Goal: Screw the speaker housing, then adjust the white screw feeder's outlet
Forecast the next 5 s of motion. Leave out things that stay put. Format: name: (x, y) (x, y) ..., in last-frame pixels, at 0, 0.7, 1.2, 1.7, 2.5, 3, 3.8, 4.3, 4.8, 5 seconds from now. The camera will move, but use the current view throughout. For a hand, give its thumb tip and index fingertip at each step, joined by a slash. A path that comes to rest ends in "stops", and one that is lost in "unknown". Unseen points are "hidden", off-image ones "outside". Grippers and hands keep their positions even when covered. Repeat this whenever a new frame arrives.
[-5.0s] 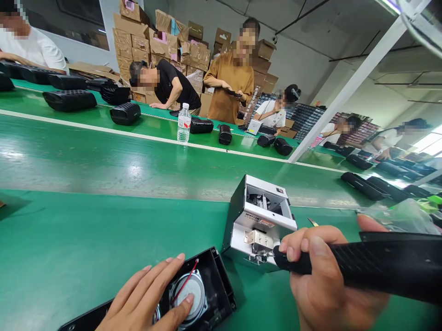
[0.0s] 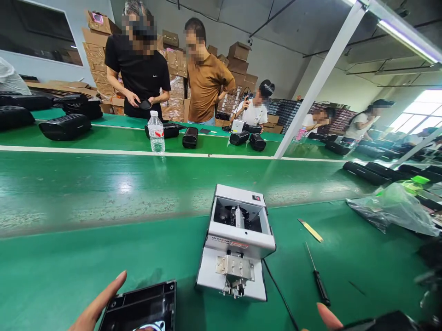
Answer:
small black-handled screwdriver: (317, 275) (304, 260) (304, 264) (304, 273) (286, 254) (257, 253) (267, 249) (269, 243) stops

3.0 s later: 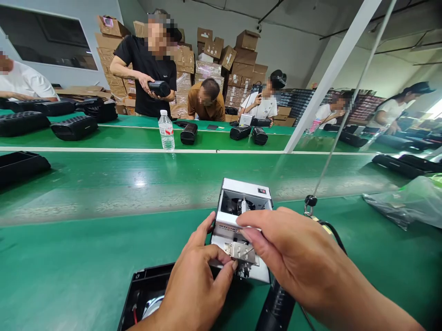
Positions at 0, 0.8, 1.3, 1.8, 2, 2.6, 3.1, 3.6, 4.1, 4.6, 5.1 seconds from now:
small black-handled screwdriver: (261, 241) (270, 237) (273, 232) (272, 232) (270, 232) (267, 232) (264, 235) (266, 229) (260, 228) (260, 229) (259, 234)
right hand: (256, 228)/(240, 227) (264, 234)/(249, 229) (267, 220)/(261, 220) (262, 225)/(257, 229) (246, 224)/(230, 217) (246, 232)/(239, 209) (273, 234)/(246, 216) (271, 232)/(249, 209) (252, 235)/(236, 203) (263, 231)/(238, 200) (243, 236)/(229, 193)

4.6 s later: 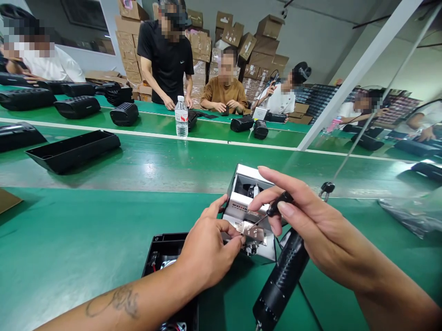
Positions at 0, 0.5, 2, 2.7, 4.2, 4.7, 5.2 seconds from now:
small black-handled screwdriver: (271, 211) (267, 206) (268, 202) (265, 204) (265, 206) (373, 187) (301, 213)
right hand: (280, 202)/(260, 171) (262, 204)/(249, 168) (271, 200)/(255, 169) (263, 203)/(249, 185) (261, 200)/(249, 190) (385, 173)/(431, 121) (310, 208)/(308, 185)

